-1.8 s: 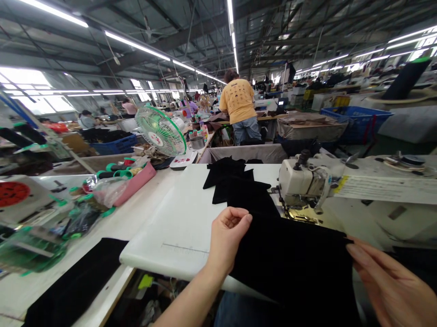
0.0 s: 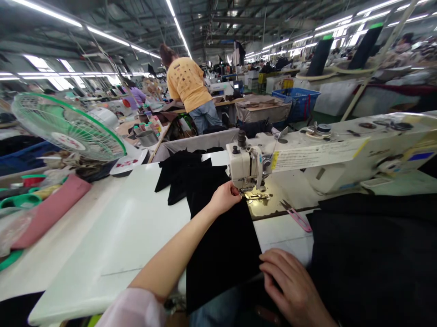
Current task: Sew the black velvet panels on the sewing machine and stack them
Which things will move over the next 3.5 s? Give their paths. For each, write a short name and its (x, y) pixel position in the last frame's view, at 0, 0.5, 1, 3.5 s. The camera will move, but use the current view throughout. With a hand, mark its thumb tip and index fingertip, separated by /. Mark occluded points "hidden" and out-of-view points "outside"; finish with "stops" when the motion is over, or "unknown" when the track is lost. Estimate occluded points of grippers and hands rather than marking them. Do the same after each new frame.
black velvet panel: (220, 243) (214, 222) (215, 197) (214, 188)
left hand: (238, 197)/(237, 196) (247, 233)/(248, 227) (244, 233)/(250, 230) (192, 318)/(197, 299)
right hand: (272, 272)/(260, 270) (273, 272)/(256, 266) (272, 230)/(261, 224) (307, 296)/outside

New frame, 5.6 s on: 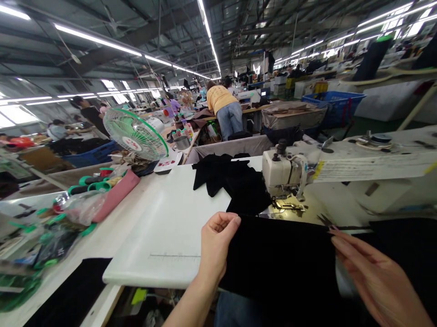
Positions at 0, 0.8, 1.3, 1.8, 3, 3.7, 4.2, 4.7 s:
black velvet panel: (281, 263) (290, 270) (272, 257) (265, 262) (253, 232) (248, 194) (253, 186) hidden
pile of black velvet panels: (215, 173) (215, 173) (215, 173) (215, 173) (215, 173) (215, 173) (215, 173) (228, 145)
left hand: (242, 217)/(239, 221) (245, 223)/(232, 222) (241, 211)/(229, 215) (270, 210)/(270, 210) (293, 275)/(295, 270) (273, 215)/(279, 216) (247, 202)/(246, 179) (241, 157)/(235, 149)
right hand: (334, 240)/(333, 233) (334, 231)/(331, 230) (326, 237)/(318, 233) (321, 293)/(317, 294) (312, 278)/(293, 265) (283, 216)/(277, 215) (292, 242)/(286, 235) unknown

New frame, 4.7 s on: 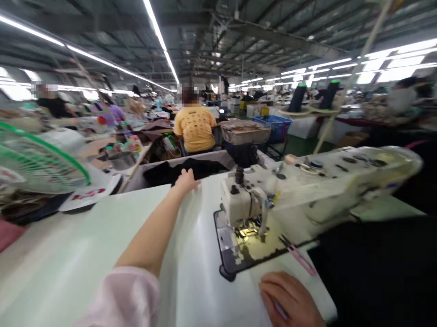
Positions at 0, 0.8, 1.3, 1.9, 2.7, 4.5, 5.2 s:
pile of black velvet panels: (181, 171) (191, 176) stops
black velvet panel: hidden hidden hidden hidden outside outside (238, 307)
left hand: (199, 182)/(192, 173) outside/(287, 304) (311, 265)/(306, 264) (317, 213)/(319, 213) outside/(396, 279) outside (198, 266)/(202, 265)

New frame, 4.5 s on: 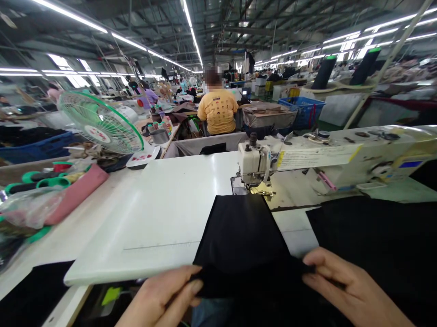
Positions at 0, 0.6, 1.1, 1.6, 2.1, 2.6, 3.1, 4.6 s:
black velvet panel: (246, 254) (241, 225) (239, 230) (233, 230) (229, 234) (239, 229) (241, 231) (230, 222)
left hand: (201, 266)/(203, 279) (216, 204)/(220, 202) (218, 209)/(218, 202) (207, 203)/(208, 203) (208, 204)/(205, 206) (205, 204)/(195, 206) (206, 207)/(195, 208) (243, 192)/(243, 187)
right hand: (291, 260)/(293, 269) (265, 206)/(267, 207) (271, 212)/(273, 206) (278, 211)/(279, 208) (275, 212)/(281, 205) (275, 203)/(275, 202) (274, 203)/(277, 206) (273, 248)/(261, 247)

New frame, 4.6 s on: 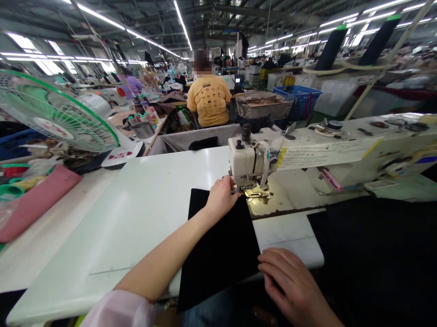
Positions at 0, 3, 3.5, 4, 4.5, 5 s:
black velvet panel: (218, 245) (200, 182) stops
black velvet panel: hidden (252, 278) (245, 249) (244, 252) (238, 264) (236, 268)
right hand: (273, 271)/(258, 270) (306, 287)/(322, 310) (272, 223)/(275, 226) (281, 222)/(278, 213) (287, 228)/(288, 221) (288, 231)/(292, 223)

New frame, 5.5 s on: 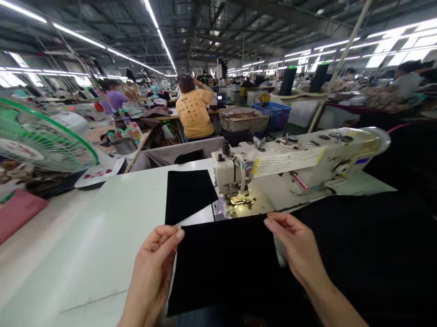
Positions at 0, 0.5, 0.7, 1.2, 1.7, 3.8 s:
black velvet panel: (227, 265) (228, 268) (227, 268) (203, 265) (209, 255) (187, 199)
left hand: (185, 231)/(174, 232) (185, 233)/(174, 235) (184, 235)/(171, 236) (215, 206)/(213, 204) (223, 205)/(221, 203) (285, 287)/(269, 209)
right hand: (264, 220)/(265, 220) (266, 218)/(265, 221) (265, 220)/(268, 216) (247, 272)/(245, 277) (260, 271)/(249, 272) (289, 215)/(285, 225)

